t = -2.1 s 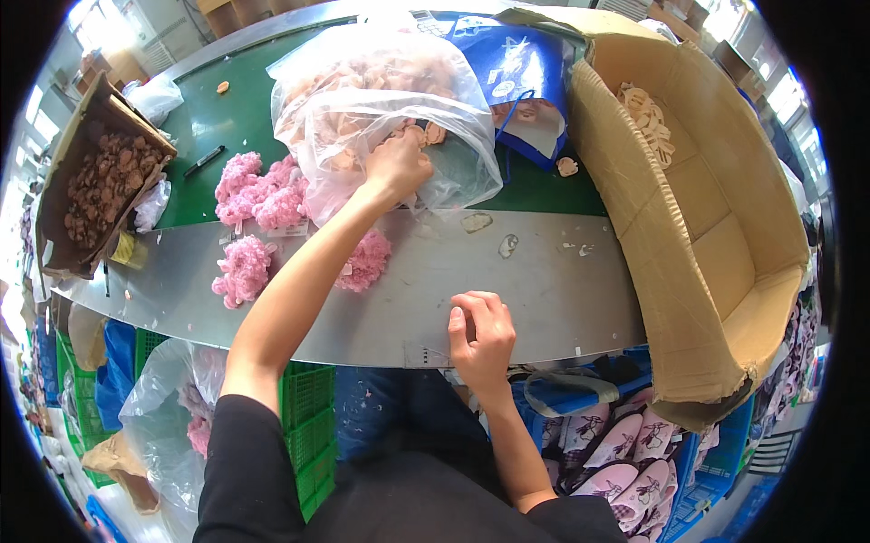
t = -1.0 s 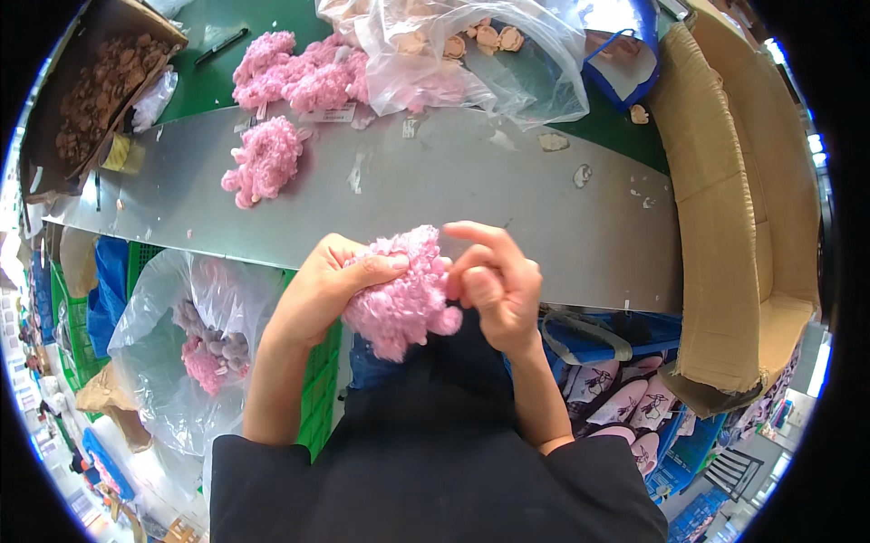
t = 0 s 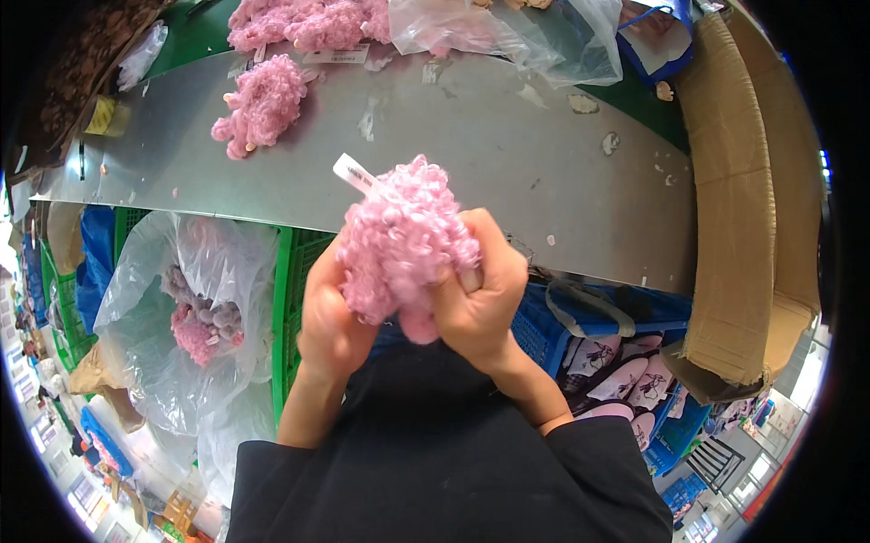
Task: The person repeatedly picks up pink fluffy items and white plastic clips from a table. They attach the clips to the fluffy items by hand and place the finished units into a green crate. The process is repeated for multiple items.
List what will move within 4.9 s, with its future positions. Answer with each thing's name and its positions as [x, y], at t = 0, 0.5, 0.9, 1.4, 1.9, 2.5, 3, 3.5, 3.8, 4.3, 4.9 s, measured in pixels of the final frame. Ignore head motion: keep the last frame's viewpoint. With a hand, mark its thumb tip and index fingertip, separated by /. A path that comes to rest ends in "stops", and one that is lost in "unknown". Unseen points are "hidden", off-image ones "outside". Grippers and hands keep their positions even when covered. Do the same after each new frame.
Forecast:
pink fluffy plush toy: [405, 247] [393, 285] [393, 300] [401, 315] [400, 311] [371, 279] [372, 280] [387, 283] [392, 274] [397, 283] [400, 314]
beige plastic doll face: [469, 278] hidden hidden hidden [461, 288] [439, 292] [443, 272] [455, 288] [451, 274] [471, 279] [447, 259]
left hand: [373, 273]/[383, 212] [356, 265]/[391, 247] [355, 308]/[387, 259] [373, 306]/[390, 294] [392, 326]/[402, 310] [363, 255]/[390, 273] [374, 272]/[387, 270] [395, 297]/[406, 283] [405, 297]/[412, 287] [401, 290]/[411, 294] [394, 333]/[410, 317]
right hand: [416, 252]/[434, 237] [422, 267]/[428, 272] [419, 267]/[423, 272] [417, 273]/[424, 278] [411, 275]/[422, 277] [430, 278]/[436, 227] [413, 276]/[415, 234] [415, 287]/[442, 247] [415, 271]/[434, 233] [429, 286]/[438, 264] [406, 260]/[418, 254]

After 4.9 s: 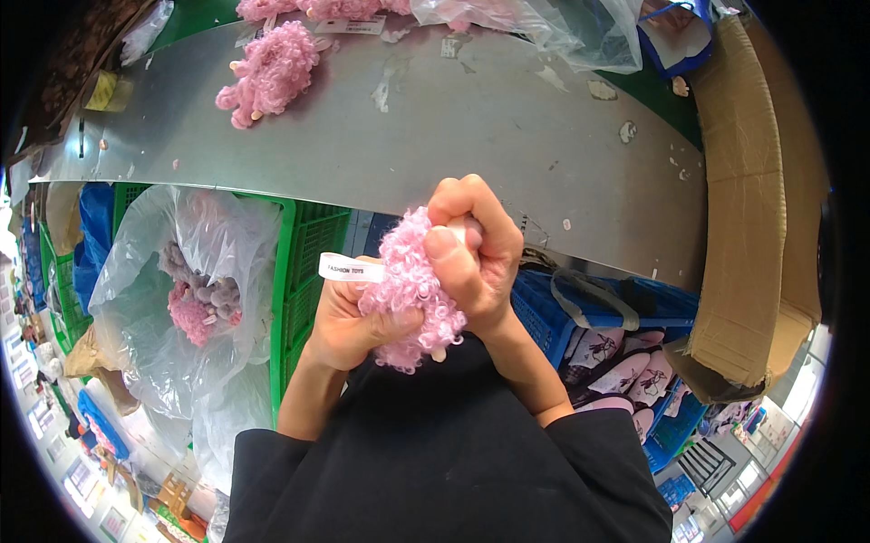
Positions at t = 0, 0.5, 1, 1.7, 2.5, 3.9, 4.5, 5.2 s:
pink fluffy plush toy: [412, 292] [431, 282] [422, 219] [442, 253] [432, 267] [412, 256] [421, 254] [433, 243]
beige plastic doll face: [464, 235] [470, 237] [477, 240] [497, 244] [457, 271] hidden hidden hidden
left hand: [404, 313]/[422, 296] [440, 326]/[444, 306] [440, 231]/[429, 214] [450, 254]/[434, 235] [431, 263]/[425, 228] [418, 255]/[370, 275] [411, 251]/[391, 239] [434, 264]/[420, 187]
right hand: [421, 234]/[433, 228] [439, 216]/[444, 218] [432, 254]/[468, 220] [425, 262]/[493, 207] [479, 266]/[443, 237] [417, 300]/[451, 261] [426, 281]/[421, 228] [433, 256]/[453, 221]

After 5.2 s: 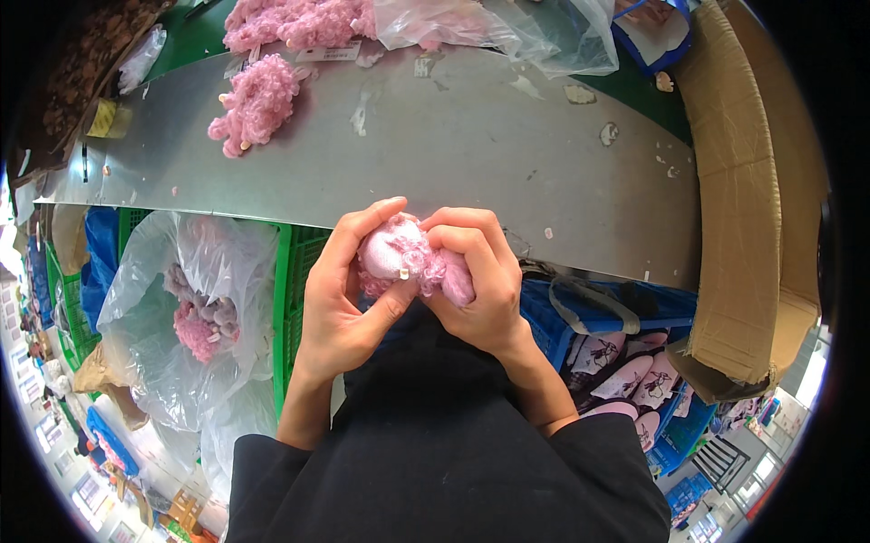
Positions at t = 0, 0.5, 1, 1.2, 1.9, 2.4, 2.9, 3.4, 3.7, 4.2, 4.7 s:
pink fluffy plush toy: [412, 261] [424, 248] [371, 201] [373, 205] [400, 198] [397, 250] [415, 265] [417, 268] [418, 285] [407, 288] [418, 309]
white slotted plastic clip: hidden hidden hidden hidden hidden hidden [628, 86] [465, 235] [478, 283] [437, 273] [434, 284]
white slotted plastic clip: hidden hidden hidden hidden [636, 42] [604, 79] stops
left hand: [413, 280]/[396, 208] [403, 248]/[398, 231] [341, 206]/[338, 196] [350, 212]/[336, 214] [375, 206]/[363, 202] [362, 242]/[363, 242] [372, 262]/[378, 272] [414, 272]/[422, 265] [414, 286]/[426, 280] [406, 294]/[419, 287] [406, 305]/[427, 300]
right hand: [415, 273]/[429, 238] [467, 269]/[484, 205] [617, 13]/[631, 5] outside [616, 40]/[621, 34] [606, 58]/[615, 62] [629, 88]/[623, 78] [451, 257]/[453, 230] [436, 225]/[478, 270] [430, 175]/[431, 254] [406, 202]/[436, 262]

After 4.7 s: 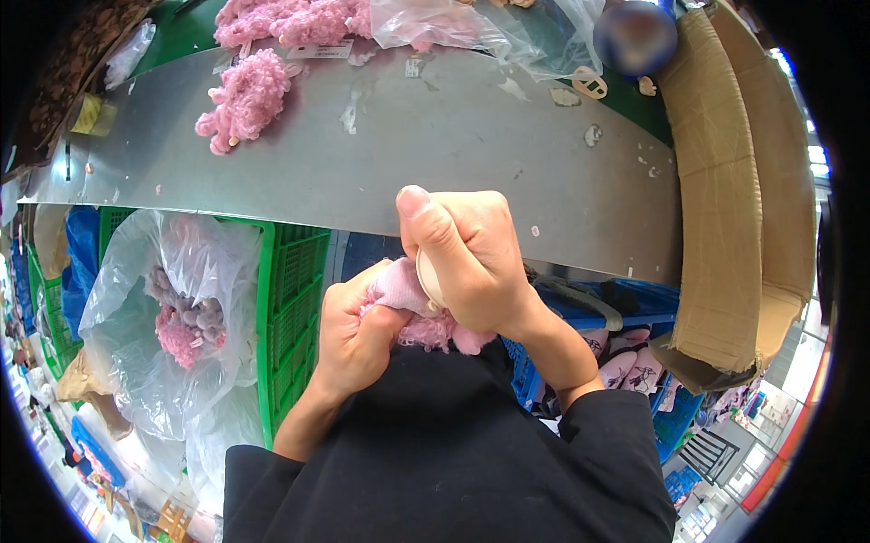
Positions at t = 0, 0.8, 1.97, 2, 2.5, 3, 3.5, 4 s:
pink fluffy plush toy: [412, 305] [420, 307] [476, 342] [474, 330] [530, 233] [534, 240] [487, 275] [355, 254]
white slotted plastic clip: [430, 280] [437, 292] [507, 353] [498, 335] [500, 206] [512, 206] [456, 253] [350, 282]
left hand: [398, 303]/[419, 297] [414, 301]/[430, 296] [459, 328]/[474, 305] [456, 313]/[473, 291] [483, 201]/[490, 198] [527, 191]/[506, 208] [407, 187]/[438, 250] [283, 228]/[330, 288]
right hand: [403, 197]/[430, 258] [418, 217]/[439, 264] [512, 280]/[494, 318] [509, 254]/[491, 300] [505, 232]/[509, 192] [511, 226]/[514, 215] [460, 267]/[468, 236] [338, 316]/[365, 244]

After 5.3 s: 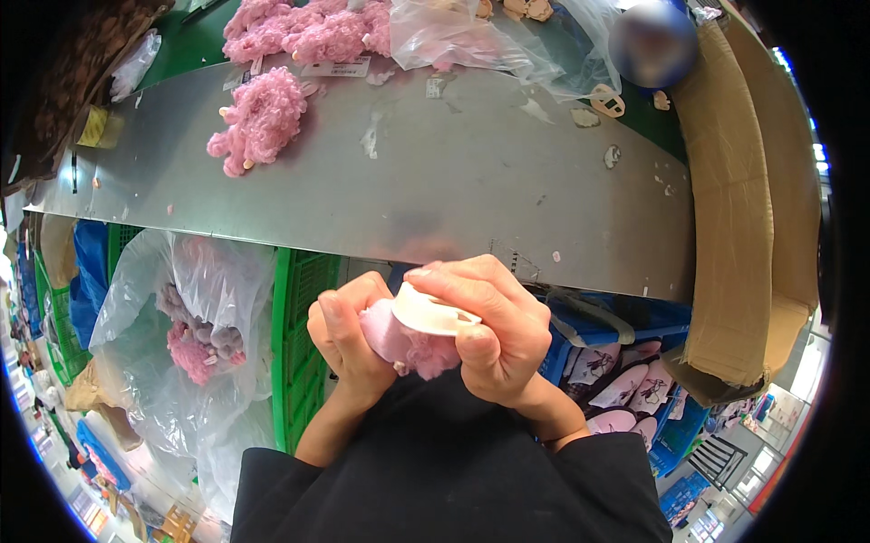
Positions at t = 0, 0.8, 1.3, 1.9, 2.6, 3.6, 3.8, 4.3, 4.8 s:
pink fluffy plush toy: [405, 342] [364, 341] [409, 348] [429, 375] [425, 352] [428, 374] [422, 395] [428, 371] [426, 380]
white slotted plastic clip: [434, 312] [392, 351] [424, 314] [419, 354] [415, 327] [412, 351] [409, 376] [397, 348] [409, 354]
left hand: [328, 290]/[382, 328] [313, 302]/[372, 323] [441, 367]/[445, 258] [379, 310]/[460, 312] [369, 289]/[417, 302] [364, 274]/[403, 333] [337, 296]/[381, 363] [284, 286]/[358, 343] [284, 271]/[365, 335]
right hand: [459, 350]/[426, 272] [390, 367]/[405, 337] [407, 351]/[422, 297] [406, 365]/[412, 339] [396, 363]/[431, 309] [403, 357]/[419, 316] [401, 368]/[416, 332] [387, 349]/[406, 309] [398, 341]/[424, 305]

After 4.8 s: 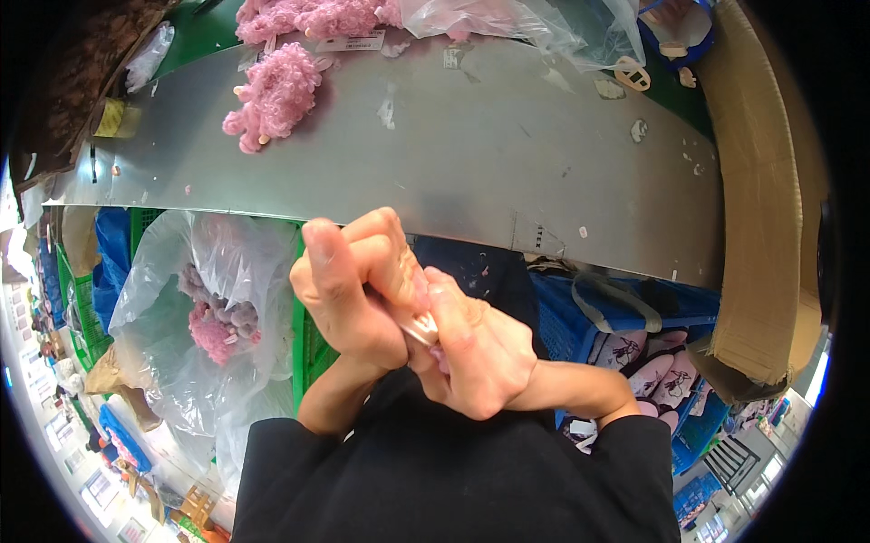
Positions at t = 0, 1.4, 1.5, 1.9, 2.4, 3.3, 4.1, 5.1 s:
pink fluffy plush toy: [438, 356] [422, 385] [421, 387] [420, 404] [426, 395] [415, 275] [418, 290] [351, 259]
white slotted plastic clip: [420, 327] [417, 354] [417, 355] [419, 373] [421, 357] [448, 298] [437, 281] hidden
left hand: [284, 236]/[375, 307] [298, 280]/[383, 277] [311, 286]/[382, 281] [304, 319]/[381, 296] [309, 279]/[393, 280] [423, 317]/[444, 272] [419, 269]/[401, 252] [339, 253]/[298, 229]
right hand: [411, 315]/[439, 276] [427, 360]/[445, 280] [427, 354]/[445, 283] [441, 358]/[444, 311] [436, 372]/[448, 291] [429, 325]/[449, 254] [462, 286]/[443, 245] [387, 282]/[385, 252]

